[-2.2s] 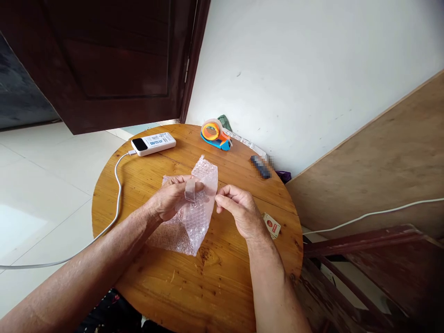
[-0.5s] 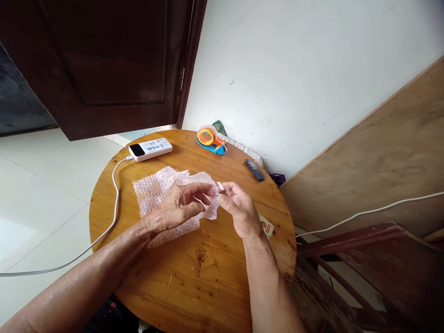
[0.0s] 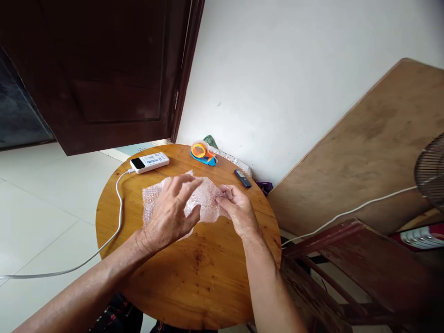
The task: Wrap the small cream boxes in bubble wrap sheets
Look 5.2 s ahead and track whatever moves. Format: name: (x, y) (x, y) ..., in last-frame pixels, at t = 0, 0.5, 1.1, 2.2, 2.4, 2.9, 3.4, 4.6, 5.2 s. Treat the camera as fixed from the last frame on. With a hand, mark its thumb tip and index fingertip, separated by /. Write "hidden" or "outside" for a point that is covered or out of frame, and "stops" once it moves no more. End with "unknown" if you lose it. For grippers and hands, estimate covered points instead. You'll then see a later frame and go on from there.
pink bubble wrap sheet: (189, 201) (203, 249) (173, 253) (170, 256) (167, 252) (168, 250) (169, 249) (182, 253) (182, 255)
left hand: (196, 205)/(204, 181) (212, 239)/(200, 241) (180, 213)/(178, 215) (196, 231)/(198, 229) (191, 206)/(193, 208) (199, 192)/(200, 192) (198, 183)/(192, 186) (195, 189)/(198, 188) (199, 191)/(199, 192)
right hand: (215, 198)/(217, 191) (249, 240)/(242, 209) (213, 211)/(208, 190) (206, 188)/(201, 188) (207, 187)/(201, 187) (206, 187)/(200, 187) (188, 208)/(184, 210) (204, 186)/(203, 191) (203, 188)/(203, 189)

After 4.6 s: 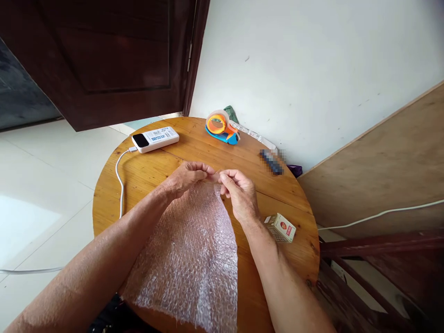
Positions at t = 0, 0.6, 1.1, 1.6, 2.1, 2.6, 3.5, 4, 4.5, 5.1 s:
pink bubble wrap sheet: (191, 254) (192, 255) (191, 256) (183, 245) (182, 244) (182, 243) (183, 242) (190, 251) (192, 254) (192, 255)
right hand: (222, 173)/(220, 178) (220, 174)/(220, 176) (221, 177)/(214, 179) (223, 177)/(213, 179) (218, 177)/(217, 178) (216, 178)/(216, 180) (221, 174)/(217, 173) (223, 180)/(225, 180) (228, 191)/(225, 184) (224, 203)/(216, 202)

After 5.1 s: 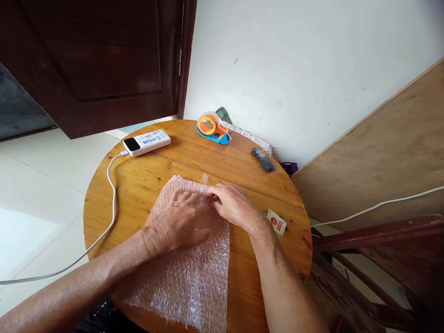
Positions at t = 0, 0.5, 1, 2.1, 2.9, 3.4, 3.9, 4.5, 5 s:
pink bubble wrap sheet: (186, 254) (185, 252) (184, 249) (187, 235) (187, 237) (196, 228) (187, 219) (186, 212) (193, 216)
small cream box with red logo: (276, 223) (276, 223) (276, 223) (276, 223) (276, 223) (276, 223) (260, 205) (206, 220) (207, 234)
left hand: (207, 230)/(212, 202) (195, 221)/(190, 187) (196, 219)/(191, 186) (179, 253)/(185, 215) (178, 258)/(185, 221) (195, 239)/(197, 204) (179, 272)/(194, 241) (188, 298)/(202, 248) (179, 244)/(180, 234)
right hand: (216, 201)/(209, 201) (223, 208)/(218, 200) (226, 207)/(223, 200) (217, 232)/(216, 214) (210, 244)/(213, 224) (243, 217)/(247, 198) (255, 213)/(263, 192) (202, 220)/(205, 213) (205, 245)/(206, 230)

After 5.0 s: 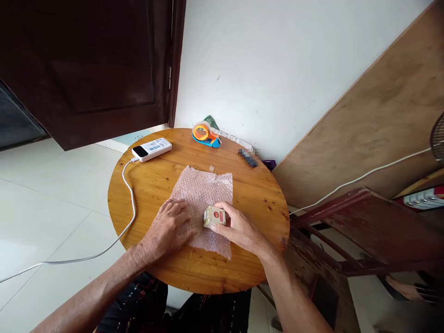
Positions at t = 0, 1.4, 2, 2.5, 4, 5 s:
pink bubble wrap sheet: (201, 206) (200, 207) (205, 195) (208, 195) (201, 192) (215, 200)
small cream box with red logo: (215, 217) (203, 204) (205, 204) (205, 205) hidden (208, 210)
left hand: (192, 229)/(192, 222) (182, 223)/(185, 227) (198, 198)/(195, 191) (204, 198)/(200, 202) (174, 200)/(169, 196) (200, 214)/(201, 218)
right hand: (214, 226)/(213, 215) (205, 211)/(204, 194) (216, 203)/(217, 206) (216, 204)/(219, 209) (196, 215)/(196, 209) (237, 211)/(237, 205)

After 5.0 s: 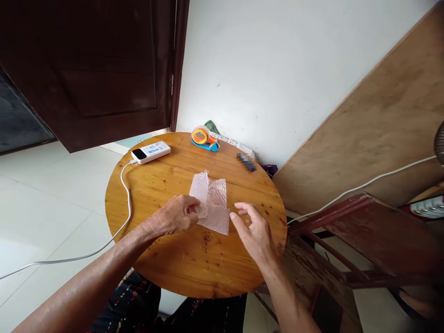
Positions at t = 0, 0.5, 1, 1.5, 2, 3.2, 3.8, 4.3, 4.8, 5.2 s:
pink bubble wrap sheet: (209, 203) (210, 201) (204, 199) (201, 196) (202, 198) (201, 197) (204, 200) (204, 199) (203, 195) (200, 205)
left hand: (193, 215)/(194, 220) (200, 214)/(202, 209) (201, 215)/(204, 214) (200, 211)/(203, 194) (195, 211)/(203, 197) (200, 210)/(205, 195) (199, 213)/(209, 202) (199, 211)/(208, 205) (197, 211)/(207, 207) (194, 208)/(193, 199)
right hand: (231, 213)/(231, 207) (216, 212)/(222, 199) (210, 202)/(214, 193) (208, 210)/(205, 193) (217, 215)/(213, 198) (213, 209)/(204, 190) (204, 182)/(212, 184) (206, 183)/(211, 182) (208, 176)/(216, 177) (206, 204)/(214, 205)

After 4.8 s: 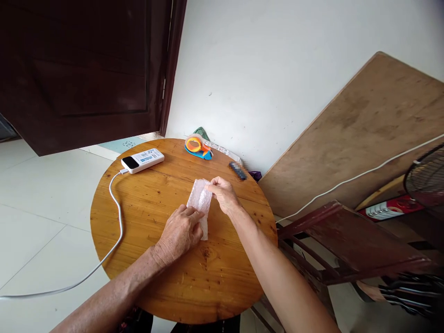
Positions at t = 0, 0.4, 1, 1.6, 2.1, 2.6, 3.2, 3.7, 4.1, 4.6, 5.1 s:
pink bubble wrap sheet: (200, 206) (198, 219) (198, 229) (195, 227) (196, 220) (196, 218) (196, 219) (196, 220) (197, 220) (196, 221) (194, 223)
left hand: (194, 224)/(204, 219) (191, 221)/(189, 211) (189, 238)/(198, 215) (198, 224)/(194, 224) (194, 214)/(187, 204) (198, 220)/(193, 196) (199, 219)/(194, 194) (199, 218)/(196, 194) (198, 218)/(197, 196) (197, 215)/(196, 197) (194, 216)/(197, 201)
right hand: (205, 187)/(212, 187) (207, 219)/(215, 220) (204, 243)/(208, 250) (207, 223)/(213, 225) (202, 212)/(206, 215) (202, 209)/(207, 210) (203, 203)/(204, 194) (202, 200)/(204, 193) (205, 200)/(207, 194) (203, 205)/(202, 206) (202, 216)/(199, 215)

